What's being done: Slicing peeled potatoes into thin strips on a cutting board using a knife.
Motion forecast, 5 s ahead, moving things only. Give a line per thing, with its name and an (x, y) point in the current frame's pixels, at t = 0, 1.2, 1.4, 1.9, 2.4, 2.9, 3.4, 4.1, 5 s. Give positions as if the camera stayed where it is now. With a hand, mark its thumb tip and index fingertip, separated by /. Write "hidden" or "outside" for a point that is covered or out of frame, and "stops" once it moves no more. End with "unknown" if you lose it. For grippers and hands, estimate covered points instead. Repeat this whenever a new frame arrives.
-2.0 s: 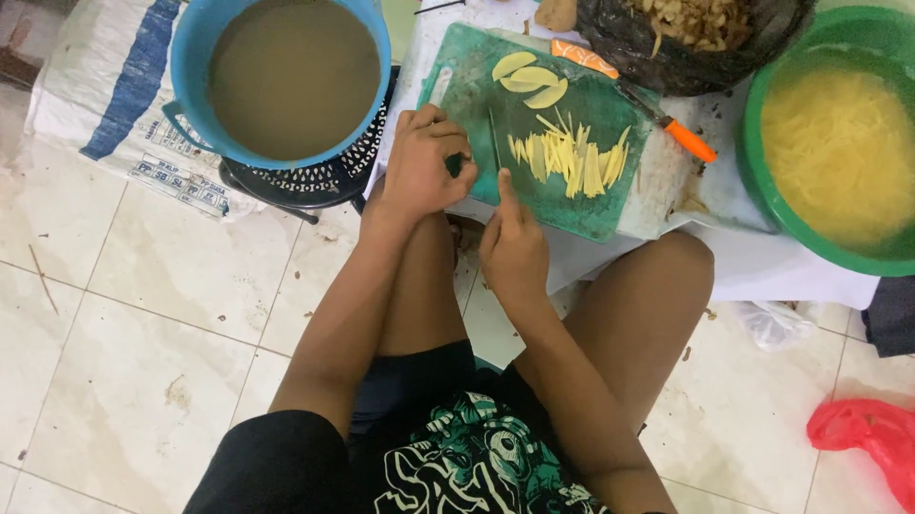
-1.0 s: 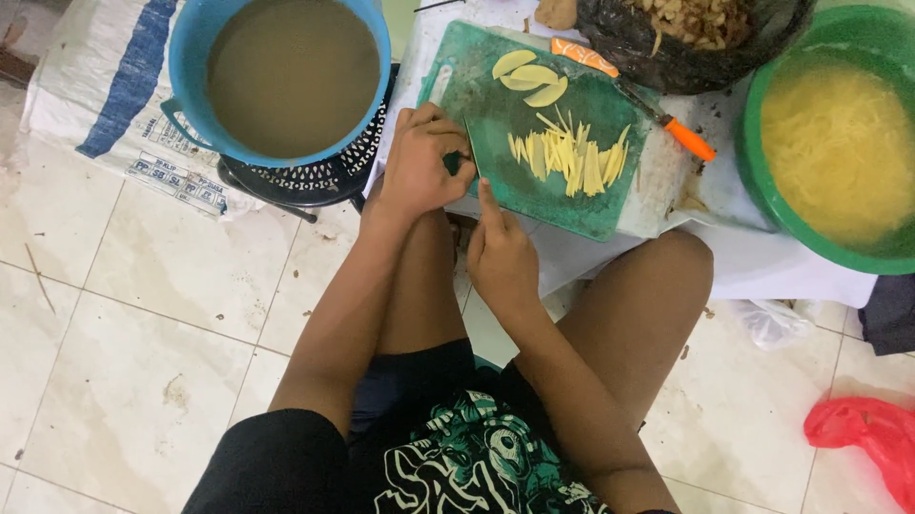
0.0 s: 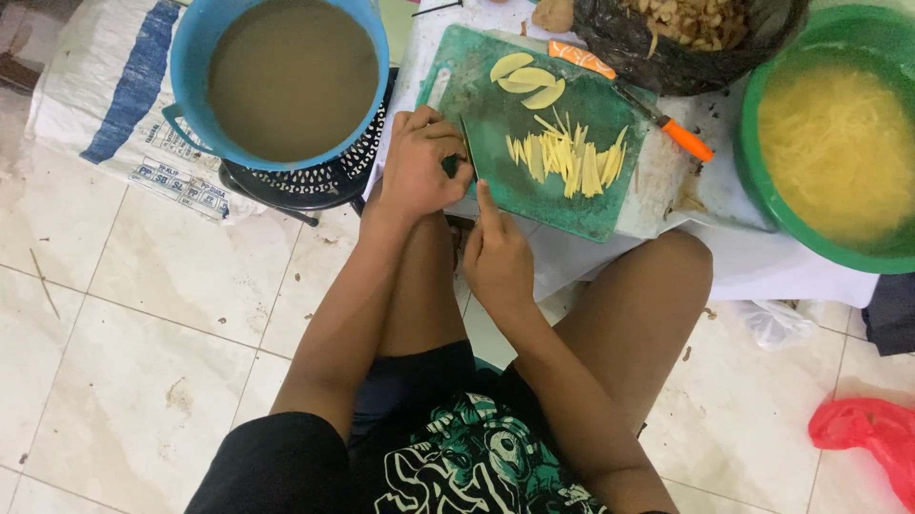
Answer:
black-handled kitchen knife: (475, 164) (473, 170) (511, 169) (554, 166) (551, 174) (592, 156) (594, 155) (498, 177) (486, 172)
half-moon potato slice: (532, 76) (532, 76) (532, 76) (532, 76) (532, 76) (544, 83) (512, 116) (471, 158) (478, 157)
left hand: (468, 159)/(464, 163) (442, 135)/(448, 141) (446, 140)/(454, 140) (537, 187)/(548, 158) (562, 187)/(571, 162) (527, 94)/(545, 66) (525, 84)/(538, 79) (465, 154)/(462, 146) (474, 167)/(475, 162)
right hand: (484, 224)/(484, 176) (488, 224)/(485, 183) (522, 224)/(523, 183) (566, 217)/(556, 183) (561, 219)/(555, 187) (594, 211)/(603, 179) (593, 205)/(606, 175) (511, 219)/(510, 185) (497, 228)/(495, 184)

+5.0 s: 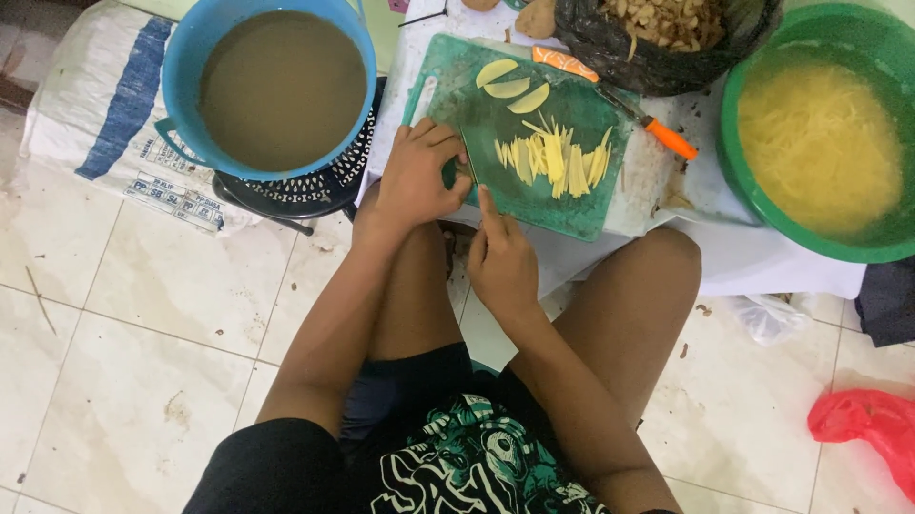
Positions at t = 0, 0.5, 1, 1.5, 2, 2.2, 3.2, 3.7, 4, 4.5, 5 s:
right hand: (487, 228)/(483, 185) (485, 226)/(482, 180) (496, 218)/(498, 173) (483, 226)/(480, 181) (479, 217)/(477, 172) (484, 217)/(481, 172) (480, 230)/(478, 182) (499, 224)/(498, 180) (485, 230)/(483, 184) (482, 227)/(478, 183) (494, 219)/(495, 174)

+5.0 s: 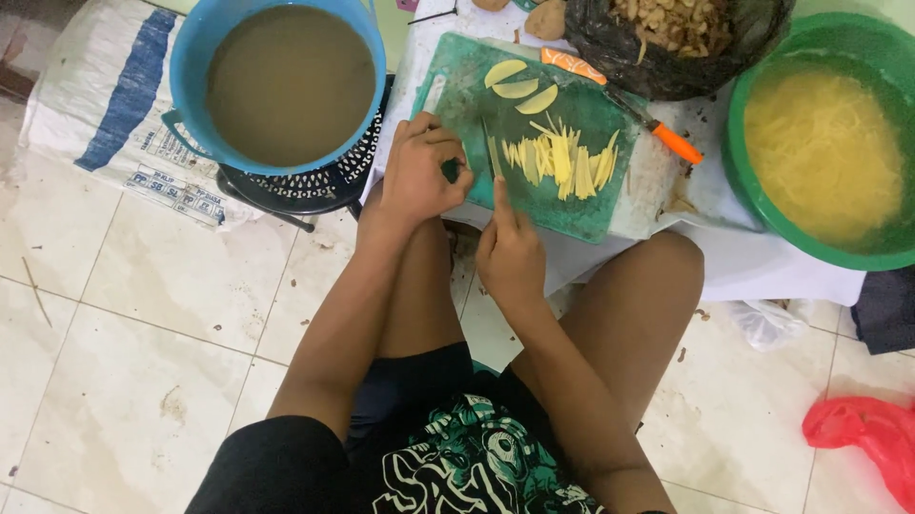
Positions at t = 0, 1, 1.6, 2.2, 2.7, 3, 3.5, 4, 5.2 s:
black-handled kitchen knife: (492, 164) (476, 166) (472, 173) (476, 167) (471, 172) (497, 174) (528, 175) (622, 162) (558, 171)
left hand: (466, 163)/(464, 167) (464, 166)/(462, 166) (462, 164)/(458, 166) (461, 161)/(461, 165) (432, 139)/(438, 147) (492, 170)/(495, 153) (539, 174)/(533, 150) (533, 106)/(544, 79) (476, 118)/(481, 121)
right hand: (499, 219)/(501, 174) (488, 222)/(487, 177) (485, 230)/(482, 185) (488, 225)/(487, 180) (488, 229)/(482, 185) (515, 225)/(502, 189) (543, 222)/(525, 193) (613, 215)/(632, 180) (571, 216)/(570, 181)

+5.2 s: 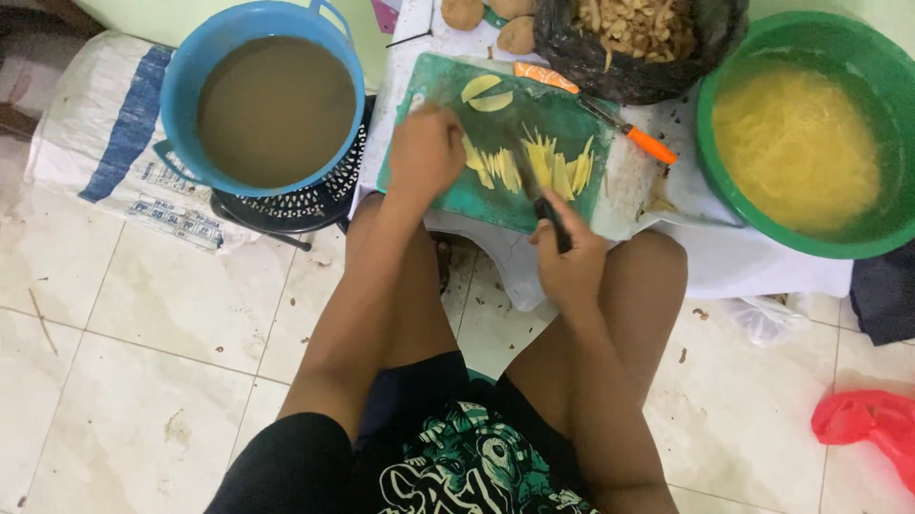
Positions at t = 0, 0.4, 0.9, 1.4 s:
black-handled kitchen knife: (529, 178) (504, 192) (480, 202) (470, 193)
left hand: (452, 134)/(457, 136) (455, 171)/(465, 154) (437, 163)/(428, 137) (441, 188)/(444, 175)
right hand: (545, 221)/(542, 187) (525, 228)/(518, 194) (501, 237)/(491, 201) (485, 241)/(483, 205)

